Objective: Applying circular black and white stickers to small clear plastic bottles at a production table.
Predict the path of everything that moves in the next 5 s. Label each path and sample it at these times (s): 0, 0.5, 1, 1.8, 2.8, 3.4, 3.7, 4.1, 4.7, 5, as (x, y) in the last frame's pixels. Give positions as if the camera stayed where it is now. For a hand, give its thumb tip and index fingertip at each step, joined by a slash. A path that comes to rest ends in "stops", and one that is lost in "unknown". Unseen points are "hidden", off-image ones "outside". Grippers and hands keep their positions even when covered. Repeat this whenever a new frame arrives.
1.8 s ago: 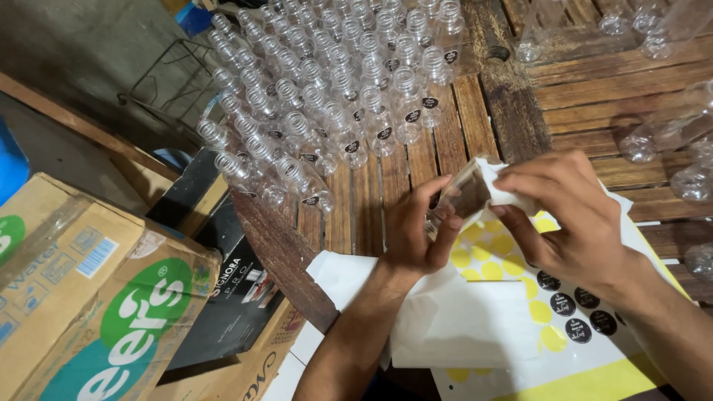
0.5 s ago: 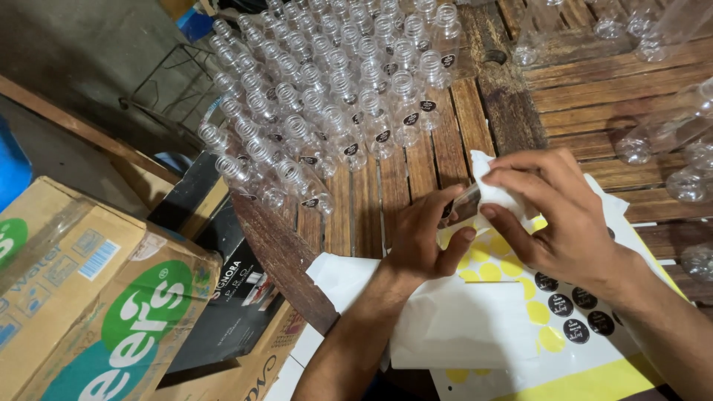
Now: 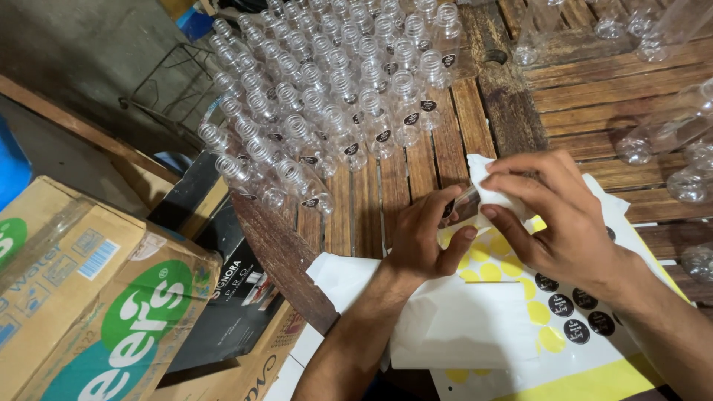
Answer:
clear plastic bottle with round black sticker: (466, 205) (463, 206) (460, 207) (420, 175) (455, 200) (450, 189) (455, 203) (468, 194) (446, 222) (459, 225)
small crumpled white tissue: (492, 187) (487, 186) (481, 184) (418, 228) (440, 184) (419, 222) (489, 167) (480, 157) (456, 189) (509, 165)
left hand: (469, 228)/(460, 193) (468, 226)/(459, 193) (464, 223)/(457, 190) (401, 172)/(432, 167) (435, 180)/(461, 183) (429, 178)/(458, 187) (440, 187)/(475, 186) (440, 184)/(464, 190) (438, 192)/(465, 179) (452, 209)/(480, 192)
right hand: (485, 207)/(490, 182) (490, 206)/(488, 188) (489, 204)/(484, 190) (442, 248)/(422, 252) (454, 220)/(439, 204) (449, 262)/(426, 240) (519, 168)/(488, 150) (510, 176)/(487, 138) (470, 222)/(455, 195) (510, 178)/(495, 154)

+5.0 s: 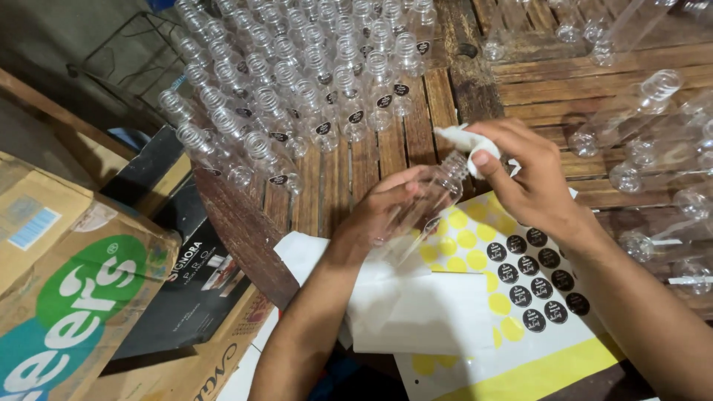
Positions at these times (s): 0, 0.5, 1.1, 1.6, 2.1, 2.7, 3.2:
clear plastic bottle with round black sticker: (423, 205) (429, 220) (461, 186) (463, 189) (450, 171) (440, 156) (410, 153)
small crumpled white tissue: (472, 145) (459, 167) (500, 144) (497, 154) (490, 119) (444, 139) (429, 169)
left hand: (418, 188)/(445, 174) (433, 200)/(443, 190) (440, 206)/(439, 183) (444, 203)/(441, 186) (424, 179)/(433, 174) (433, 183)/(426, 162) (398, 170)/(414, 152)
right hand: (473, 157)/(460, 134) (476, 154)/(453, 162) (503, 126)/(501, 155) (517, 134)/(508, 160) (516, 124)/(489, 108) (462, 150)/(444, 125) (416, 192)/(428, 143)

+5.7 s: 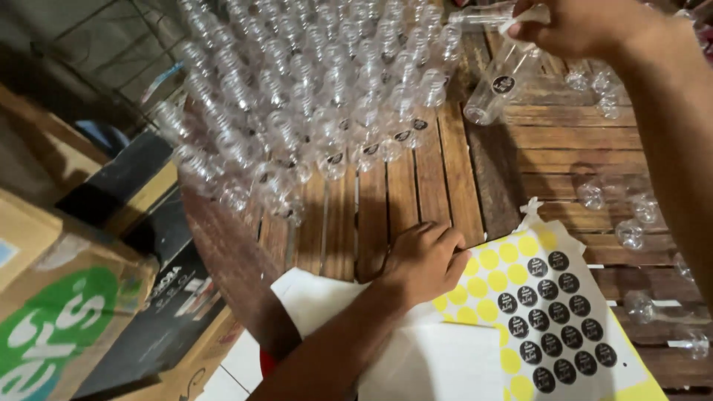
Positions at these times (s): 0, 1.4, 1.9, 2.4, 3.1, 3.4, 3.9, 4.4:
clear plastic bottle with round black sticker: (501, 78) (417, 4) hidden hidden hidden hidden hidden hidden
small crumpled white tissue: (517, 27) outside hidden hidden (506, 252) (459, 245) (457, 246) hidden
flat stack of folded white tissues: (432, 365) (432, 365) (432, 365) (432, 365) (399, 313) (380, 316) (401, 313) (392, 328)
left hand: (466, 248)/(457, 250) (467, 244)/(450, 247) (467, 243)/(451, 247) (474, 229)/(461, 215) (419, 329)/(399, 299) (389, 320)/(385, 301) (407, 310)/(388, 293) (548, 261)/(522, 227)

